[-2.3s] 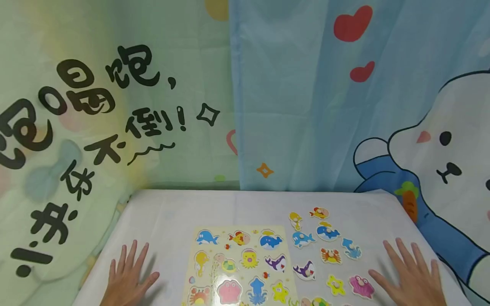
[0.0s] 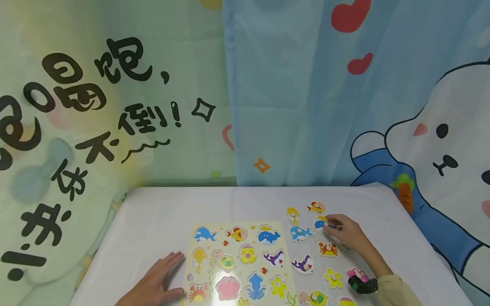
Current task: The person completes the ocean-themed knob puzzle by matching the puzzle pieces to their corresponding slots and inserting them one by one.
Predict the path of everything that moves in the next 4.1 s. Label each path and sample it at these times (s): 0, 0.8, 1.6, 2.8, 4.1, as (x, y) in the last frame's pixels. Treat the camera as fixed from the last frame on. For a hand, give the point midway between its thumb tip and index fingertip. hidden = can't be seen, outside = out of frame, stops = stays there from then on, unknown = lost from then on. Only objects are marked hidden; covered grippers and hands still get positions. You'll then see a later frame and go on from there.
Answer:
dark blue whale puzzle piece: (323, 224) (323, 225) (323, 225) (323, 225) (310, 222)
right hand: (331, 220) (332, 222) (332, 222) (332, 222) (320, 219)

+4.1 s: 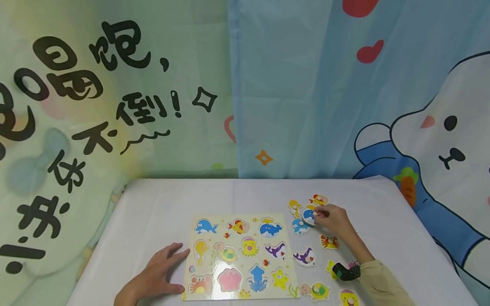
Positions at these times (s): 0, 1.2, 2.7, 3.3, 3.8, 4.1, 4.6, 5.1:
dark blue whale puzzle piece: (312, 215) (268, 229) stops
right hand: (322, 213) (279, 227) (283, 225) (302, 235) (313, 255) stops

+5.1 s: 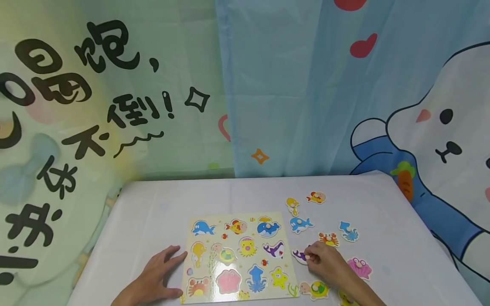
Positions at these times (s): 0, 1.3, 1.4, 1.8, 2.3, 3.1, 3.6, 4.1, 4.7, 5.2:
purple shark puzzle piece: (302, 256) (274, 251) (273, 251) (273, 250) (273, 250) (273, 251) (274, 250) stops
right hand: (312, 255) (285, 249) (285, 249) (285, 249) (284, 249) (285, 251) (287, 249) (300, 229) (307, 220) (306, 220)

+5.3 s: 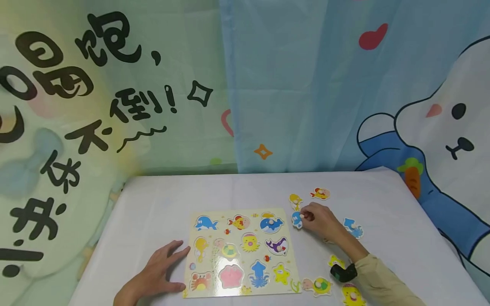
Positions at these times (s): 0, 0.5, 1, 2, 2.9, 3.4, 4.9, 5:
light blue dolphin puzzle piece: (299, 219) (271, 220) (222, 221) (204, 222) stops
right hand: (309, 216) (282, 217) (236, 219) (221, 219) (218, 220) (218, 221) (272, 301) (273, 304)

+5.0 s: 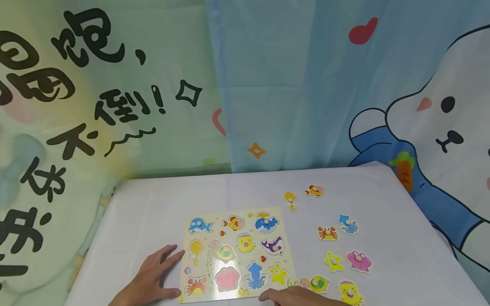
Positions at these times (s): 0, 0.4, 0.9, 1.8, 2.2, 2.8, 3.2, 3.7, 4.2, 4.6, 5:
orange crab puzzle piece: (328, 234) (328, 234) (328, 234) (327, 232) (311, 232) (202, 274) (194, 283) stops

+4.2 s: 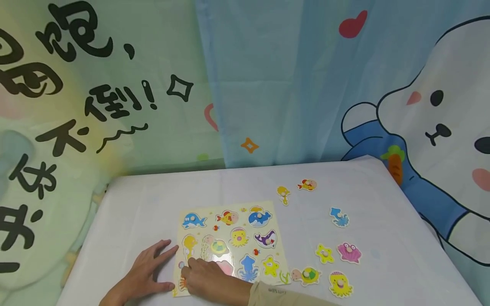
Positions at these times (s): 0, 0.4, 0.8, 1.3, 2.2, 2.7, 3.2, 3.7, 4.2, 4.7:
blue squid puzzle piece: (339, 217) (339, 217) (339, 217) (339, 217) (338, 217) (338, 217) (336, 214) (300, 222) (255, 256) (247, 268)
right hand: (201, 275) (199, 294) outside outside (342, 212) (344, 214) (343, 211) (308, 220) (268, 252) (258, 262)

